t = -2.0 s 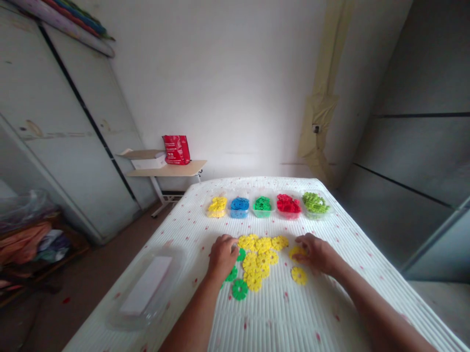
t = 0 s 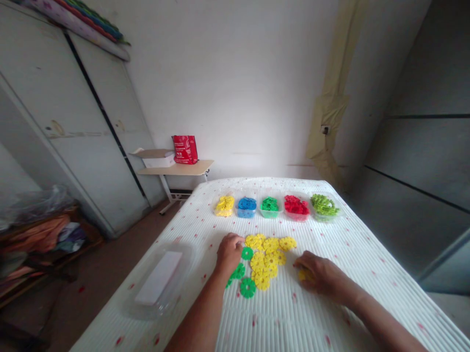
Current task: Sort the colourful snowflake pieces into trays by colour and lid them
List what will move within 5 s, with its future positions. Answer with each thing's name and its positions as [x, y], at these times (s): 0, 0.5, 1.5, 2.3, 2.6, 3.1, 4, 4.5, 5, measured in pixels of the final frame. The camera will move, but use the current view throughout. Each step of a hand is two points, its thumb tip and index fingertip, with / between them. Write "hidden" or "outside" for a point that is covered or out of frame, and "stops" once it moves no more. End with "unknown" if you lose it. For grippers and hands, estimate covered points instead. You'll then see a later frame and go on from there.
yellow snowflake piece: [303, 274] [275, 261] [269, 262] hidden hidden hidden hidden hidden hidden
left hand: [237, 245]/[245, 243] [238, 244]/[245, 242] [233, 238]/[238, 234] [225, 235]/[229, 233] [230, 239]/[235, 236] [234, 255]/[240, 245] [232, 259]/[236, 255] [245, 256]/[247, 245] [241, 261]/[249, 252]
right hand: [306, 282]/[296, 272] [272, 266]/[270, 260] [272, 270]/[266, 261] [235, 207]/[236, 199] [282, 224]/[281, 226] [294, 232]/[292, 235] stops

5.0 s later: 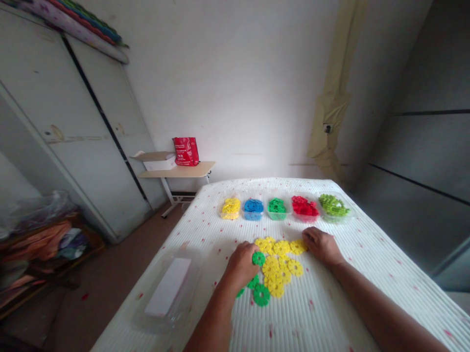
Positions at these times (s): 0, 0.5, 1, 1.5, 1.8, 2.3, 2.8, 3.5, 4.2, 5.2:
green snowflake piece: [258, 259] [259, 259] [259, 260] [259, 260] [259, 258] [267, 255] [275, 221] hidden hidden hidden
pile of yellow snowflake pieces: [278, 264] [278, 264] [278, 264] [278, 264] [278, 264] [278, 264] [278, 264] [278, 264] [278, 270] [298, 268]
pile of green snowflake pieces: [254, 287] [254, 287] [254, 287] [254, 287] [254, 287] [254, 287] [254, 287] [257, 289] [254, 274] [256, 259]
left hand: [252, 266]/[259, 256] [252, 266]/[258, 258] [253, 266]/[256, 259] [254, 266]/[256, 260] [257, 265]/[257, 258] [264, 263]/[265, 252] [255, 252]/[257, 239] [259, 272]/[259, 262] [257, 285]/[256, 260] [253, 254]/[255, 243]
right hand: [305, 235]/[303, 240] [304, 235]/[303, 240] [304, 235]/[303, 240] [305, 236]/[303, 240] [304, 235]/[303, 240] [274, 252]/[274, 252] [275, 219]/[277, 217] [306, 260]/[300, 257] [268, 271]/[258, 250] [322, 240]/[315, 238]

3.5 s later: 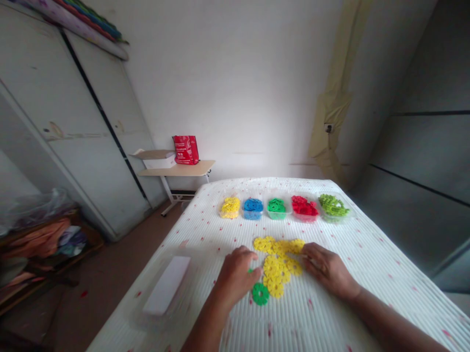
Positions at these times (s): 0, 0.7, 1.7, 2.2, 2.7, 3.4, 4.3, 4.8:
pile of yellow snowflake pieces: [278, 264] [280, 270] [299, 268] [297, 271] stops
pile of green snowflake pieces: [256, 287] [253, 273] [256, 257] [250, 259] stops
yellow snowflake piece: hidden hidden hidden hidden [291, 257] [296, 259] [232, 203] hidden
left hand: [258, 271]/[259, 260] [256, 284]/[255, 259] [253, 253]/[255, 242] [246, 249]/[251, 243] [246, 249]/[250, 244] [245, 250]/[249, 244] [235, 249]/[238, 242] [237, 248]/[240, 244]
right hand: [306, 260]/[299, 256] [268, 269]/[258, 249] [321, 239]/[315, 238] [296, 266]/[285, 251] [294, 262]/[288, 253] [296, 265]/[291, 253] [238, 202]/[237, 196] [322, 234]/[318, 233]

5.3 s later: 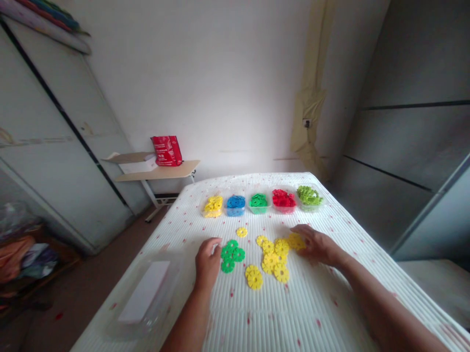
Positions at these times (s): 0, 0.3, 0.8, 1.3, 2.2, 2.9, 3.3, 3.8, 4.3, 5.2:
yellow snowflake piece: [296, 242] [295, 241] [295, 240] [243, 227] hidden hidden hidden hidden hidden hidden
yellow snowflake piece: hidden hidden hidden hidden [285, 245] [283, 245] [282, 243] [248, 224] hidden hidden
right hand: [302, 250]/[291, 232] [302, 247]/[291, 237] [301, 246]/[291, 236] [246, 232]/[240, 221] [302, 227]/[299, 227] [285, 253]/[279, 245] [285, 250]/[279, 243] [248, 229]/[246, 222] unknown

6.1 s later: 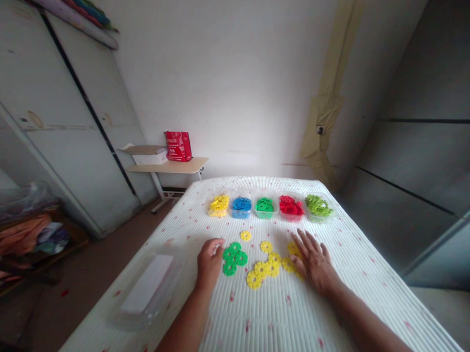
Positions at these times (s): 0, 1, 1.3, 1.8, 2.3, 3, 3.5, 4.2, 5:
pile of yellow snowflake pieces: [275, 264] [272, 264] [272, 264] [272, 264] [272, 264] [271, 266] [279, 263] [283, 263] [286, 261]
yellow snowflake piece: hidden hidden hidden hidden hidden hidden [260, 271] [278, 260] [269, 269]
right hand: [292, 259]/[290, 236] [295, 254]/[296, 262] [285, 253]/[285, 258] [291, 259]/[288, 254] [289, 254]/[284, 239] [277, 276]/[269, 256] [264, 277]/[256, 271] [275, 266]/[268, 254] [270, 273]/[272, 273]

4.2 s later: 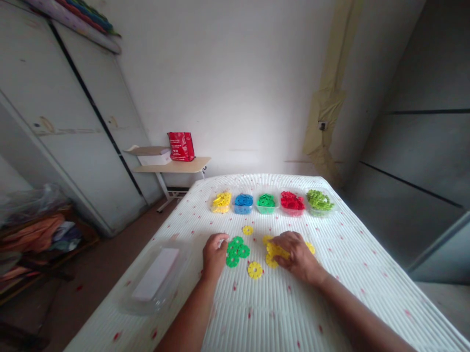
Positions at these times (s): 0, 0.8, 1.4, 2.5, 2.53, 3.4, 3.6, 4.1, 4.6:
yellow snowflake piece: [279, 252] [270, 260] [219, 195] hidden hidden hidden hidden hidden hidden
green snowflake piece: hidden [243, 252] [243, 252] [243, 252] [243, 252] [238, 243] [238, 245] [252, 223] hidden
left hand: [225, 241]/[228, 238] [224, 241]/[227, 237] [220, 241]/[225, 236] [225, 248]/[231, 245] [226, 249]/[231, 245] [222, 253]/[229, 251] [222, 253]/[228, 251] [222, 253]/[228, 250] [231, 264]/[231, 252]
right hand: [276, 257]/[269, 246] [272, 264]/[273, 265] [221, 202]/[220, 192] [251, 253]/[247, 248] [248, 255]/[244, 248] [241, 246]/[235, 242] [238, 248]/[235, 244] [251, 227]/[247, 217] [287, 217]/[285, 214]

